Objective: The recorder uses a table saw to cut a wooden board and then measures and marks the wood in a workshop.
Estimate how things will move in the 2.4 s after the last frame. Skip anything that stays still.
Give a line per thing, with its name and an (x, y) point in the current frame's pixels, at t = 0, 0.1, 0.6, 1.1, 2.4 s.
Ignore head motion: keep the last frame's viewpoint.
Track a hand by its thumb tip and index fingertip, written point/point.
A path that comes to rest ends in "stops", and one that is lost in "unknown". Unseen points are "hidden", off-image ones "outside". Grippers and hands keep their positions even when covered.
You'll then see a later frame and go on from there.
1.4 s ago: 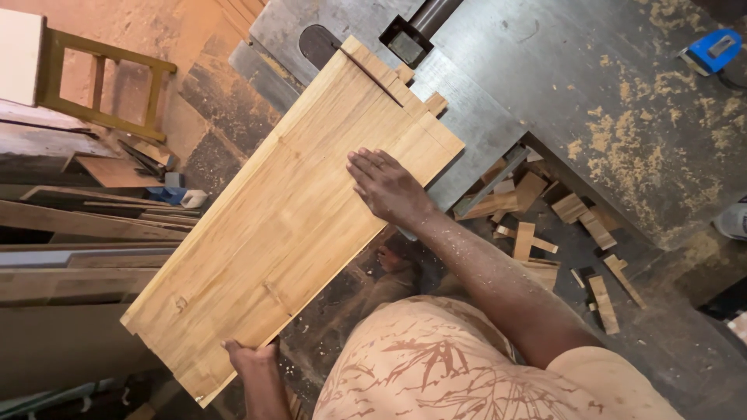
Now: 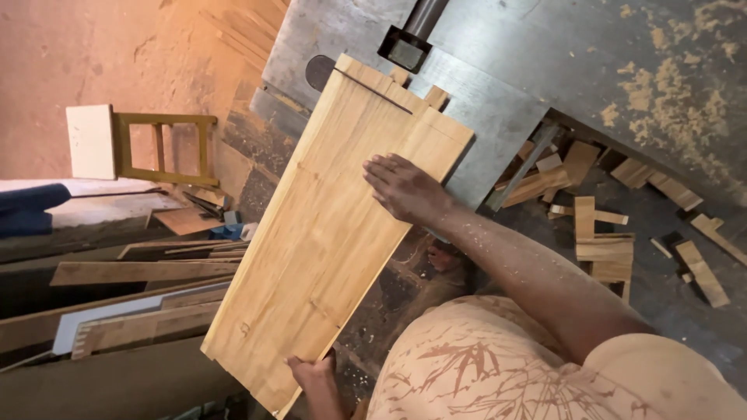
long light wooden board: (333, 233) (332, 232) (331, 228) (330, 226) (319, 216)
left hand: (283, 357)/(296, 336) (281, 356)/(295, 331) (280, 353)/(292, 330) (278, 348)/(289, 326) (271, 342)/(284, 320)
right hand: (375, 196)/(367, 172) (375, 196)/(367, 171) (372, 192)/(365, 166) (370, 188)/(363, 163) (361, 177)/(354, 153)

